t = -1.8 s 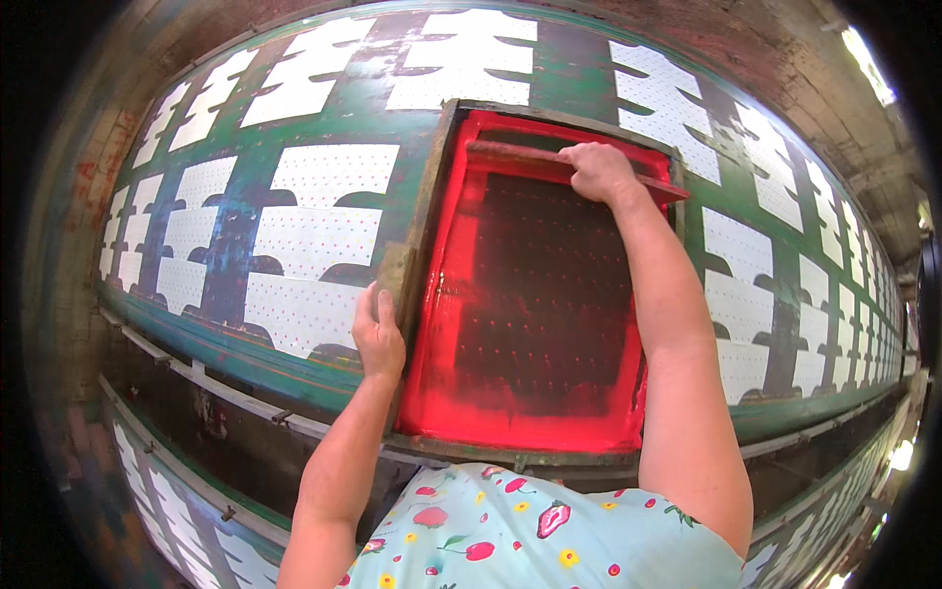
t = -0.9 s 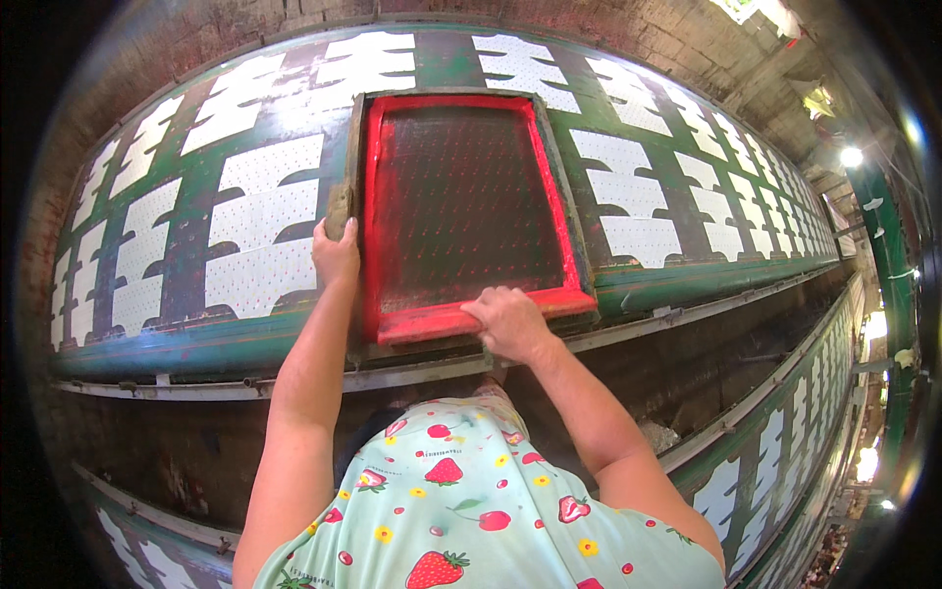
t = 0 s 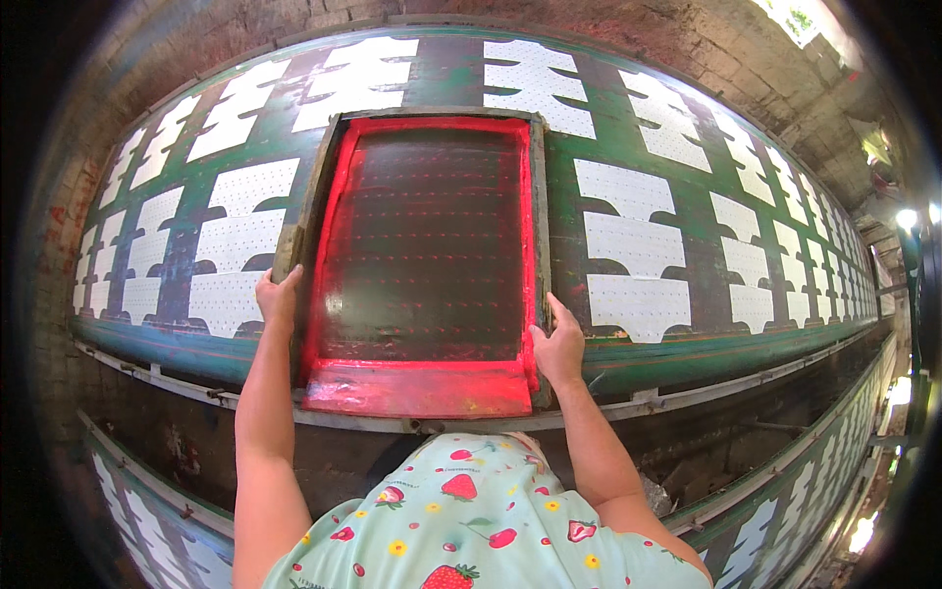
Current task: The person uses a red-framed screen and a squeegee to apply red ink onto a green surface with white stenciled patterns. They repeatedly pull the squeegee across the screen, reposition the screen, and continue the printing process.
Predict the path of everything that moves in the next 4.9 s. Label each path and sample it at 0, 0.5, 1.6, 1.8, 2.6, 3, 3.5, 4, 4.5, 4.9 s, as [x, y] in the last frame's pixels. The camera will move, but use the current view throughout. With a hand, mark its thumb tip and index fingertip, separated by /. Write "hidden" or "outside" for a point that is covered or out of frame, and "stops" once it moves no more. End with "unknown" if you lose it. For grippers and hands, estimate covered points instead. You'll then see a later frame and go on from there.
red-edged printing screen frame: [427, 253] [429, 252] [630, 259] [637, 258] [630, 258] [632, 264] [636, 262] [621, 254] [620, 248] [620, 257]
red-stained wooden squeegee: [418, 390] [418, 396] [633, 387] [641, 385] [649, 367] [651, 376] [645, 307] [626, 176] [623, 152] [631, 177]
left hand: [298, 267]/[290, 268] [297, 271]/[291, 269] [517, 270]/[501, 264] [529, 272]/[514, 267] [538, 263]/[511, 262] [537, 255]/[511, 249] [529, 262]/[508, 254] [517, 274]/[503, 269] [512, 282]/[499, 278] [510, 275]/[495, 275]
right hand: [532, 328]/[550, 295] [545, 327]/[547, 303] [699, 323]/[700, 307] [702, 323]/[704, 310] [654, 373]/[639, 361] [660, 382]/[643, 368] [649, 310]/[637, 293] [627, 177]/[614, 168] [629, 152]/[611, 141] [635, 179]/[619, 173]

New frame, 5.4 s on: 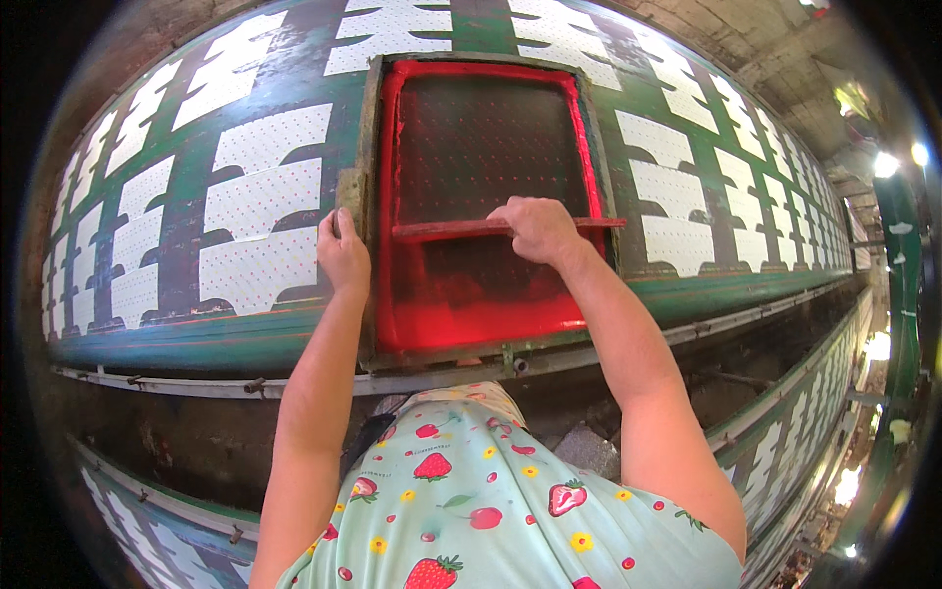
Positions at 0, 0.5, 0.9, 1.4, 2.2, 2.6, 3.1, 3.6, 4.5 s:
red-edged printing screen frame: [489, 199] [489, 202] [483, 195] [495, 199] [508, 194] [581, 188] [659, 201] [674, 207] [673, 205]
red-stained wooden squeegee: [511, 227] [515, 331] [517, 334] [496, 338] [510, 339] [586, 321] [669, 314] [680, 312] [694, 292]
left hand: [341, 208]/[335, 208] [365, 203]/[335, 202] [351, 211]/[331, 213] [342, 220]/[332, 218] [341, 222]/[332, 220] [422, 193]/[410, 189] [565, 210]/[551, 202] [592, 213]/[580, 206] [602, 200]/[575, 196]
right hand: [518, 232]/[495, 221] [506, 344]/[498, 316] [526, 360]/[523, 332] [595, 272]/[608, 243] [618, 267]/[621, 245] [668, 250]/[667, 233] [713, 263]/[713, 248] [719, 265]/[721, 250] [698, 296]/[685, 287]

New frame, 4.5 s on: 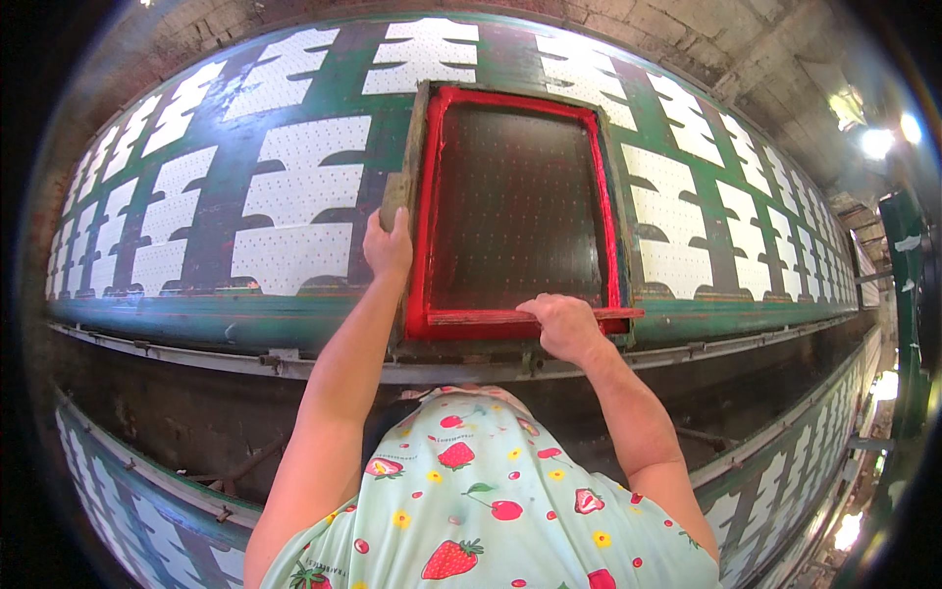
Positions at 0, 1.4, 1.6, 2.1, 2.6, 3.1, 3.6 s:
red-stained wooden squeegee: [537, 317] [525, 119] [525, 107] [528, 126] [533, 240] [532, 330] [526, 339]
left hand: [401, 208]/[383, 208] [381, 228]/[377, 224] [379, 231]/[374, 228] [379, 228]/[373, 226] [387, 213]/[377, 212] [411, 211]/[382, 207] [391, 214]/[370, 215]
right hand: [543, 323]/[523, 309] [527, 121]/[510, 110] [527, 107]/[511, 98] [527, 128]/[513, 125] [536, 244]/[517, 236] [512, 348]/[514, 319] [569, 325]/[570, 307]

